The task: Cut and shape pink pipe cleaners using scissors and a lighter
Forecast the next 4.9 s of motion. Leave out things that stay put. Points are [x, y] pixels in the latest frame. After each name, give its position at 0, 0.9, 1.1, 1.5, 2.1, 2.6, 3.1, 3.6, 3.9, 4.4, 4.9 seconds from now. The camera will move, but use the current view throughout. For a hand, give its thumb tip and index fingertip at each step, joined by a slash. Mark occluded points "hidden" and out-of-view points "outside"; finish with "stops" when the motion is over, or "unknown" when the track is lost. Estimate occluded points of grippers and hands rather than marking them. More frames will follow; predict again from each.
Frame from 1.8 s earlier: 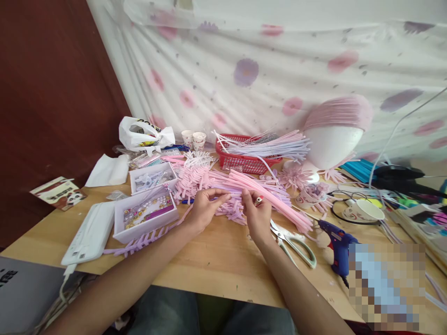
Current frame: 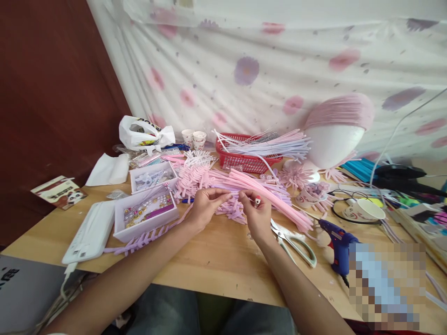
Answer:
red lighter: [257, 202] [268, 194] [269, 193] [262, 195] [251, 200] [258, 199] [257, 198] [258, 195] [254, 194] [247, 204] [245, 204]
short pink pipe cleaner piece: hidden hidden hidden [225, 204] [234, 196] [235, 196] [234, 194] [232, 192] [230, 187] [233, 192] [233, 193]
left hand: [234, 196]/[231, 194] [212, 191]/[214, 197] [212, 197]/[216, 199] [224, 210]/[224, 211] [232, 199]/[235, 200] [233, 198]/[234, 197] [232, 196]/[231, 196] [231, 195]/[230, 194] [227, 191]/[225, 188] [231, 194]/[228, 194] [231, 195]/[229, 194]
right hand: [242, 192]/[239, 199] [259, 186]/[260, 199] [259, 186]/[257, 197] [252, 189]/[253, 201] [238, 196]/[235, 197] [238, 195]/[238, 199] [240, 194]/[240, 199] [249, 188]/[243, 195] [248, 188]/[246, 199] [246, 195]/[242, 207] [245, 196]/[242, 207]

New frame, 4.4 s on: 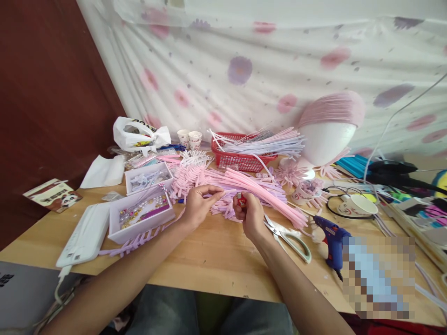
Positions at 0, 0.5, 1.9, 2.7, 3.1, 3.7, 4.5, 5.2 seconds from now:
red lighter: [242, 202] [240, 202] [253, 196] [251, 197] [253, 195] [240, 202] [253, 196] [254, 197]
left hand: [226, 192]/[224, 193] [226, 194]/[224, 193] [227, 194]/[225, 194] [230, 202]/[230, 196] [225, 193]/[225, 193] stops
right hand: [241, 193]/[237, 205] [240, 194]/[237, 205] [237, 190]/[235, 193] [231, 194]/[233, 197] [239, 188]/[238, 194] [239, 195]/[236, 205] [241, 190]/[239, 195] [241, 189]/[241, 201]

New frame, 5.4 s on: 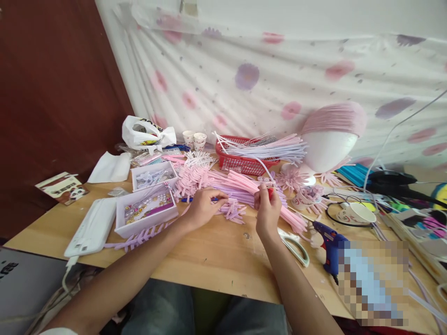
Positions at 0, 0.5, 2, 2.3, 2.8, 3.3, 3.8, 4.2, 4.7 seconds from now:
red lighter: [270, 194] [250, 242] [229, 241] stops
pair of long pink pipe cleaners: hidden hidden hidden hidden [251, 236] [240, 255] [235, 255] [237, 256] [239, 266]
left hand: [227, 201]/[229, 200] [225, 211]/[228, 210] unknown
right hand: [262, 185]/[258, 194] [249, 241]/[245, 238] [276, 187]/[271, 188] [272, 189]/[267, 192] [246, 224]/[247, 234] unknown

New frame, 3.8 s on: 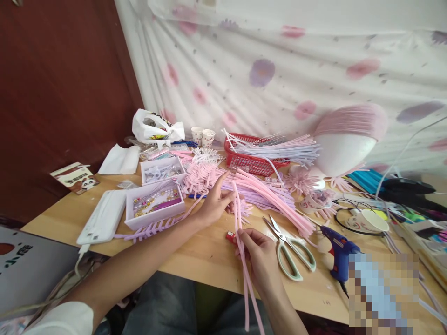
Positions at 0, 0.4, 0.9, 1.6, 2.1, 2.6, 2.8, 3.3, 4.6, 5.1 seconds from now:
pair of long pink pipe cleaners: [242, 254] [244, 255] [246, 265] [264, 269] [249, 258] [249, 266] [249, 265] [249, 266] [268, 265] [275, 235]
left hand: [240, 192]/[233, 174] [239, 191]/[238, 181] [239, 196]/[242, 188] [220, 199]/[223, 204] [244, 201]/[240, 199] [246, 204]/[243, 208] [246, 206]/[244, 208] [245, 207]/[242, 209] [246, 222]/[245, 220] [242, 213]/[242, 214]
right hand: [239, 228]/[236, 241] [236, 230]/[234, 242] [241, 213]/[235, 222] [258, 221]/[251, 224] [249, 209]/[246, 215] [242, 210]/[241, 217] [243, 211]/[241, 218] [243, 210]/[240, 217] [243, 219]/[244, 228] [281, 196]/[274, 207]

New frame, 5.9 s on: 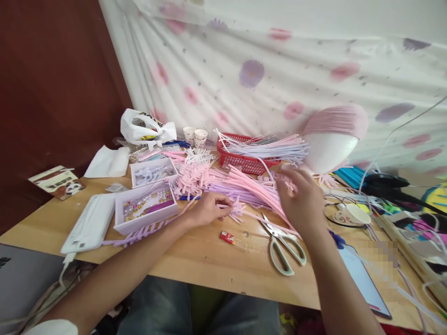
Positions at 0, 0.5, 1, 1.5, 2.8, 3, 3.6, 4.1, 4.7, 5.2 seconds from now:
red lighter: [232, 240] [232, 240] [232, 240] [232, 240] [232, 240] [232, 240] [232, 240] [232, 240] [226, 235] [240, 195]
white-handled scissors: [281, 242] [280, 241] [285, 259] [249, 241] [248, 237] [275, 262] [282, 248] [288, 245] stops
pair of long pink pipe cleaners: [274, 220] [275, 207] [271, 192] [281, 201] [277, 215] [273, 215] stops
short pink pipe cleaner snippets: hidden hidden hidden hidden [233, 207] [227, 194] [227, 194] [228, 194] [227, 188] [224, 185]
left hand: [234, 210]/[233, 211] [235, 205]/[232, 204] [237, 201]/[233, 203] [242, 210]/[238, 211] [240, 209]/[236, 211] [231, 194]/[228, 199] [230, 194]/[227, 194] [233, 193]/[230, 196] [229, 190]/[225, 189] [224, 186]/[221, 186]
right hand: [279, 186]/[277, 177] [282, 252]/[278, 244] [276, 272]/[272, 242] [231, 244]/[237, 235] [236, 235]/[234, 231] [269, 260]/[267, 248] [275, 231]/[276, 228] [231, 195]/[232, 199] [237, 243]/[229, 237] [243, 183]/[240, 200]

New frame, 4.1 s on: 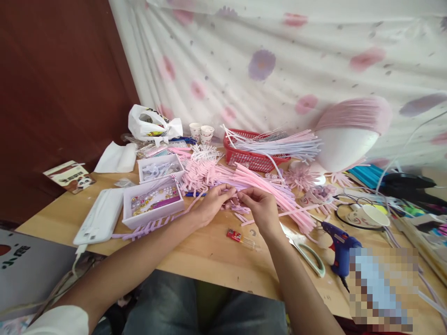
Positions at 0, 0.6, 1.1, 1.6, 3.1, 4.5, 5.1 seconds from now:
red lighter: [239, 238] [233, 233] [249, 193] [250, 196] hidden [257, 192] [262, 191]
short pink pipe cleaner snippets: [235, 192] [234, 185] [231, 182] [234, 184] [239, 185] stops
left hand: [241, 191]/[237, 194] [237, 187]/[232, 186] [231, 183]/[228, 183] [234, 184]/[230, 186] [237, 189]/[231, 187] [235, 193]/[234, 180] [234, 190]/[235, 190]
right hand: [238, 193]/[238, 197] [243, 242]/[235, 236] [251, 181]/[247, 198] [248, 188]/[246, 200] unknown

